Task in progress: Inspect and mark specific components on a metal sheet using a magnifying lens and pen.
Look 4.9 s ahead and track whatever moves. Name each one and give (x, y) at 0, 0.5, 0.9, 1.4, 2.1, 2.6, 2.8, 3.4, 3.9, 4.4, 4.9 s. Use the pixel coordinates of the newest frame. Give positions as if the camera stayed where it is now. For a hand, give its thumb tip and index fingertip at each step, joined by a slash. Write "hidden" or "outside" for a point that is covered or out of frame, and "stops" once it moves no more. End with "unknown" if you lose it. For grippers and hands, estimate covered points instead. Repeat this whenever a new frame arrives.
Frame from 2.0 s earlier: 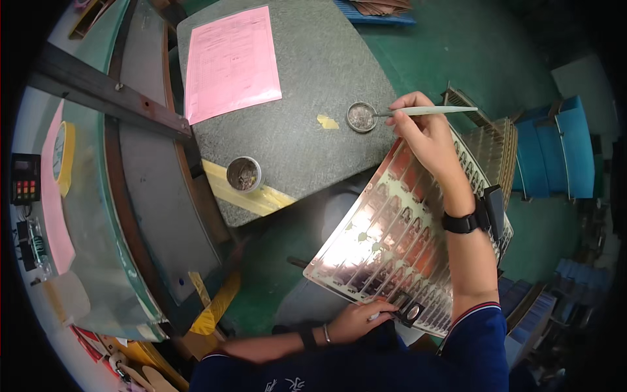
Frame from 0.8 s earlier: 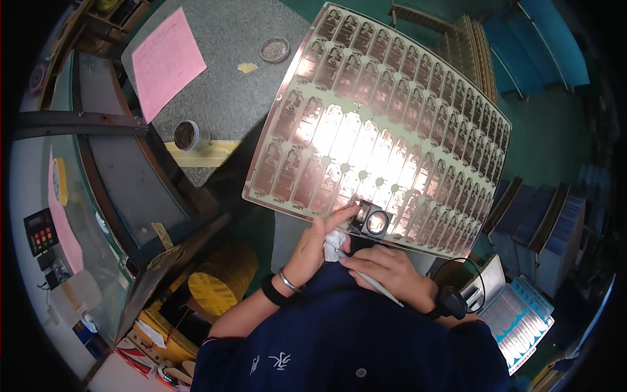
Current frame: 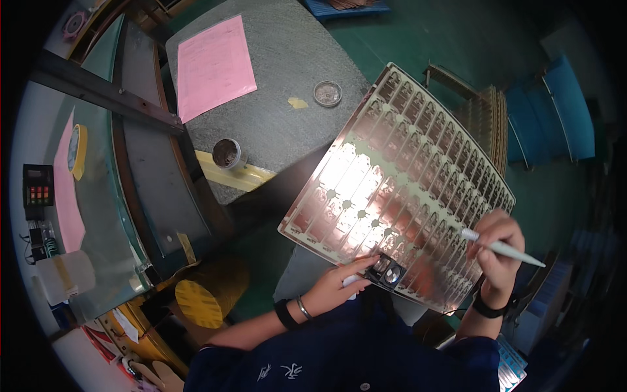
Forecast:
copper circuit panel: (404, 186) (395, 189) (393, 191) (392, 191) (392, 192) (392, 192) (392, 193) (394, 204) (386, 219) stops
pale green pen tool: (502, 249) (361, 63) (360, 71) (358, 73) (356, 74) (360, 71) (393, 65) (448, 242) (433, 250) (431, 254) (435, 259)
black folding magnifier: (387, 272) (396, 277) (396, 279) (396, 279) (395, 279) (396, 279) (393, 277) (369, 280) (367, 277) (375, 277) (381, 278)
crumpled white tissue: (351, 281) hidden hidden hidden hidden hidden hidden (334, 287) (331, 286) (335, 287) (340, 287)
left hand: (366, 282)/(377, 259) (376, 287)/(384, 275) (378, 290)/(385, 276) (377, 291)/(384, 276) (376, 291)/(383, 276) (374, 293)/(382, 277) (371, 288)/(378, 275) (348, 284)/(356, 276) (344, 282)/(352, 274) (353, 283)/(359, 275) (359, 286)/(364, 276)
right hand: (479, 252)/(480, 241) (341, 81)/(344, 80) (341, 85)/(343, 84) (339, 87)/(342, 85) (338, 88)/(341, 86) (339, 86)/(342, 84) (365, 70)/(366, 70) (433, 244)/(432, 242) (404, 261)/(406, 253) (403, 262)/(407, 256) (408, 265)/(411, 259)

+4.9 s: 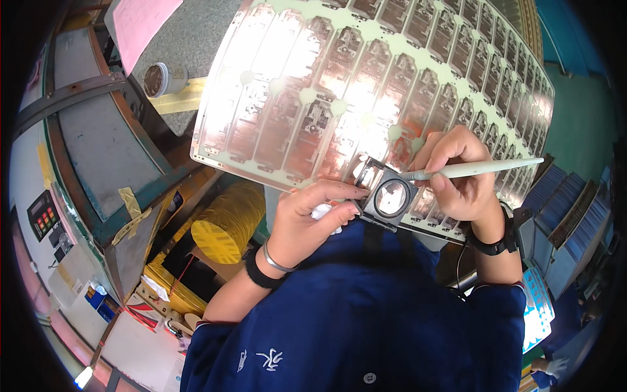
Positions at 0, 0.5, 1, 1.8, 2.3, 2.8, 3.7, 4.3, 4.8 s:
copper circuit panel: (382, 98) (380, 99) (377, 96) (373, 97) (370, 97) (368, 97) (364, 99) (384, 69) (397, 61)
pale green pen tool: (470, 169) (468, 171) (466, 170) (462, 170) (459, 170) (456, 169) (452, 171) (464, 154) (533, 158)
black folding magnifier: (387, 195) (385, 193) (384, 193) (378, 192) (376, 191) (372, 191) (367, 192) (364, 187) (354, 180)
crumpled white tissue: (324, 213) (323, 211) (323, 211) (321, 209) (319, 209) (317, 208) (314, 209) (310, 205) (312, 191)
left hand: (354, 208)/(360, 192) (353, 206)/(358, 190) (355, 207)/(359, 191) (353, 206)/(357, 190) (351, 205)/(355, 190) (349, 206)/(353, 189) (347, 206)/(350, 191) (335, 201)/(342, 188) (329, 184)/(336, 173)
right hand: (426, 177)/(431, 167) (421, 179)/(427, 168) (420, 175)/(427, 167) (414, 173)/(421, 164) (411, 171)/(419, 165) (410, 171)/(418, 162) (408, 171)/(413, 164) (431, 156)/(435, 148) (537, 141)/(544, 140)

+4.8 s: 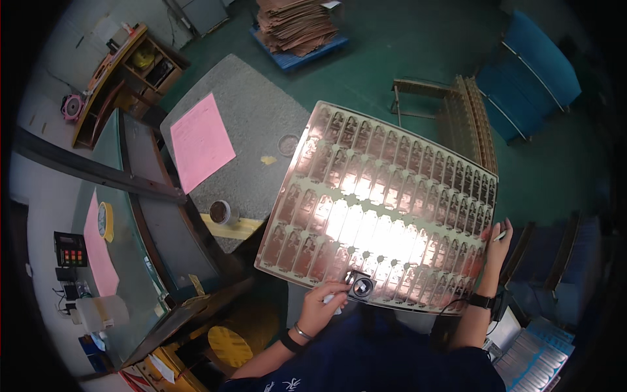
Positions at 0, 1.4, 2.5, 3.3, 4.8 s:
copper circuit panel: (382, 206) (514, 123) (502, 140) (449, 165) (533, 139)
pale green pen tool: (501, 235) (596, 249) (575, 236) (547, 196) (577, 230)
black folding magnifier: (360, 285) (246, 181) (258, 178) stops
crumpled white tissue: (330, 300) (238, 202) (338, 234) (286, 261) hidden
left hand: (343, 294)/(347, 287) (243, 192)/(240, 191) (352, 216)/(359, 200) (292, 216)/(303, 204) (357, 114)/(366, 110)
right hand: (500, 222)/(507, 216) (600, 211)/(593, 213) (576, 198)/(566, 201) (541, 168)/(530, 161) (581, 206)/(577, 195)

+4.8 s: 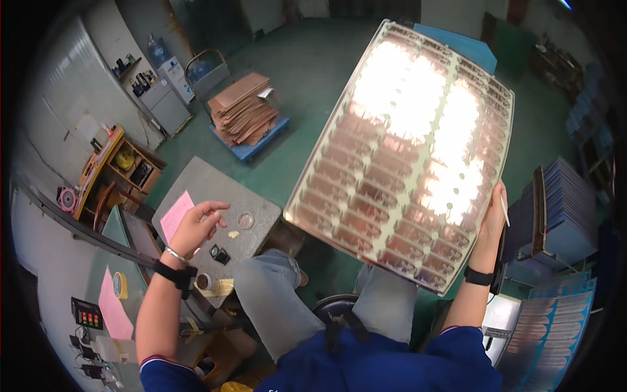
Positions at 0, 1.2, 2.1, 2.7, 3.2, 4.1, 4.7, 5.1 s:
copper circuit panel: (409, 157) (342, 185) (331, 183) (397, 145) (405, 159) (383, 151) stops
copper circuit panel: hidden hidden hidden (273, 215) (273, 215) (273, 215) (261, 211) (266, 215)
pale green pen tool: (505, 208) (449, 176) (434, 219) (430, 171) (431, 171) (401, 179) (298, 234) (303, 227)
crumpled white tissue: hidden hidden (239, 215) (278, 263) (277, 259) (262, 265) (247, 268) (244, 269)
left hand: (220, 217)/(230, 210) (233, 188)/(235, 171) (233, 197)/(226, 183) (279, 246)/(283, 242) (277, 243)/(282, 240) (261, 249)/(266, 245) (244, 255)/(248, 251) (242, 259)/(246, 255)
right hand: (497, 184)/(490, 175) (431, 167)/(426, 152) (410, 206)/(406, 194) (422, 158)/(423, 150) (424, 162)/(427, 157) (398, 179)/(397, 174) (288, 235)/(290, 231) (292, 228)/(294, 226)

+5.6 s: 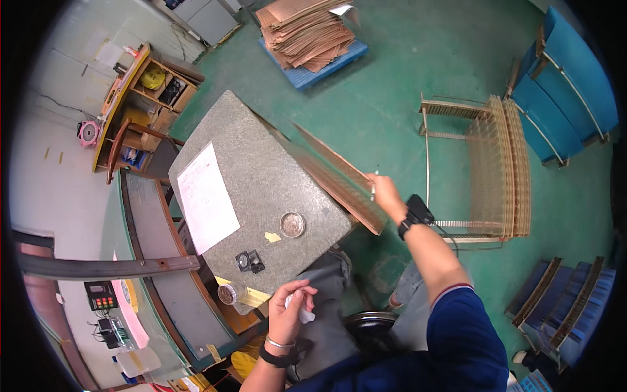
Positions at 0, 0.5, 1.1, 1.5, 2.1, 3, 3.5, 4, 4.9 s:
copper circuit panel: (338, 169) (417, 198) (389, 314) (390, 316) (379, 312) (378, 305) (382, 301) (386, 297) (386, 297)
pale green pen tool: (373, 188) (486, 334) (396, 387) (338, 377) (366, 372) (364, 363) (367, 365) (349, 384) (338, 368)
crumpled white tissue: (303, 311) (327, 355) (313, 363) (323, 365) (348, 365) (350, 352) (352, 354) (323, 370) (290, 355)
left hand: (301, 292)/(306, 282) (336, 348)/(345, 320) (316, 347)/(325, 333) (325, 343)/(336, 335) (326, 352)/(340, 338) (329, 350)/(340, 335) (332, 347)/(346, 335) (323, 364)/(339, 361) (284, 352)/(291, 344)
right hand: (370, 183)/(363, 175) (472, 316)/(477, 316) (378, 386)/(376, 378) (328, 377)/(320, 374) (355, 371)/(350, 368) (356, 361)/(349, 357) (354, 361)/(349, 363) (334, 386)/(328, 382) (314, 346)/(308, 332)

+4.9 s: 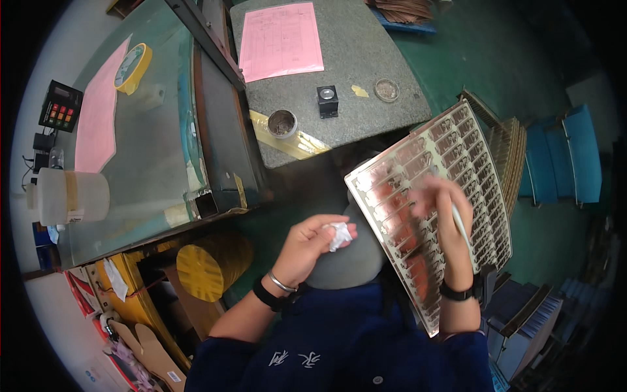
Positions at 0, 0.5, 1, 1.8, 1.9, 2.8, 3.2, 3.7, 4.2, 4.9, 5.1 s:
copper circuit panel: (436, 201) (436, 201) (436, 201) (436, 206) (436, 206) (420, 208) (420, 201) (420, 188) (416, 193) stops
pale green pen tool: (458, 223) (326, 87) (517, 192) (442, 272) (435, 272) (518, 243) (482, 131) (429, 86) (427, 80) stops
black folding magnifier: (327, 101) (316, 97) (485, 164) (419, 258) (413, 259) (404, 257) (402, 257) (406, 252) (406, 259) stops
crumpled white tissue: (339, 235) (346, 267) (356, 265) (377, 273) (379, 275) (383, 264) (377, 260) (373, 247) (372, 253) hidden hidden
left hand: (333, 228)/(346, 219) (345, 265)/(358, 264) (366, 258)/(368, 255) (385, 259)/(390, 257) (383, 260)/(391, 255) (388, 256)/(393, 244) (385, 256)/(387, 252) (390, 250)/(388, 252) (388, 258)/(385, 260) stops
right hand: (441, 191)/(422, 181) (315, 107)/(318, 87) (499, 158)/(509, 139) (406, 274)/(438, 252) (398, 270)/(431, 253) (524, 229)/(522, 207) (463, 118)/(454, 115) (408, 84)/(406, 82) (402, 85)/(403, 87) stops

